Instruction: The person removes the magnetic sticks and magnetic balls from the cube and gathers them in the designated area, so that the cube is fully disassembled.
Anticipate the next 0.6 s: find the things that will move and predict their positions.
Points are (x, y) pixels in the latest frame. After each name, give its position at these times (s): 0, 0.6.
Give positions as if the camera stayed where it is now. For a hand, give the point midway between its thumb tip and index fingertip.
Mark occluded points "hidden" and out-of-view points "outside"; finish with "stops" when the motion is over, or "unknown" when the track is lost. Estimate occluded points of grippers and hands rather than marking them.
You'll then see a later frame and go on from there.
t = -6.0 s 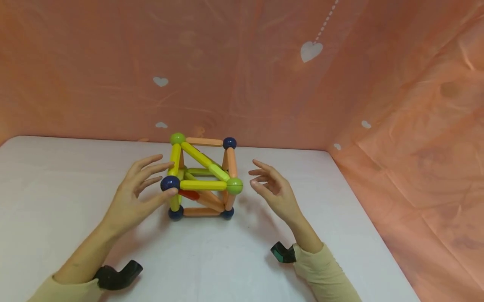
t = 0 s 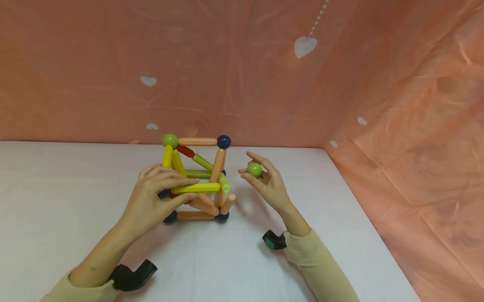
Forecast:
green magnetic ball: (254, 169) (256, 159)
right hand: (242, 165) (251, 158)

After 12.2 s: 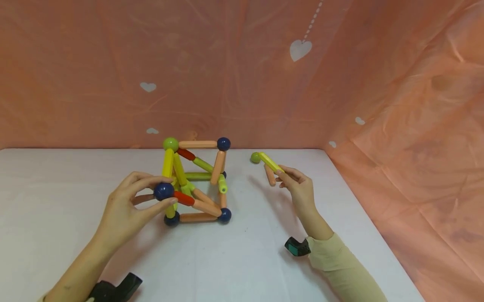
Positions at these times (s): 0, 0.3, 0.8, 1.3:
long yellow magnetic stick: (271, 164) (278, 164) (280, 166) (278, 170)

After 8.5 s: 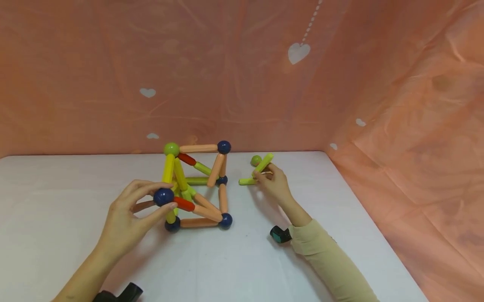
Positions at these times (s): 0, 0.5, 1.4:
long light green magnetic stick: (263, 164) (283, 163) (281, 173)
right hand: (253, 171) (278, 165) (282, 178)

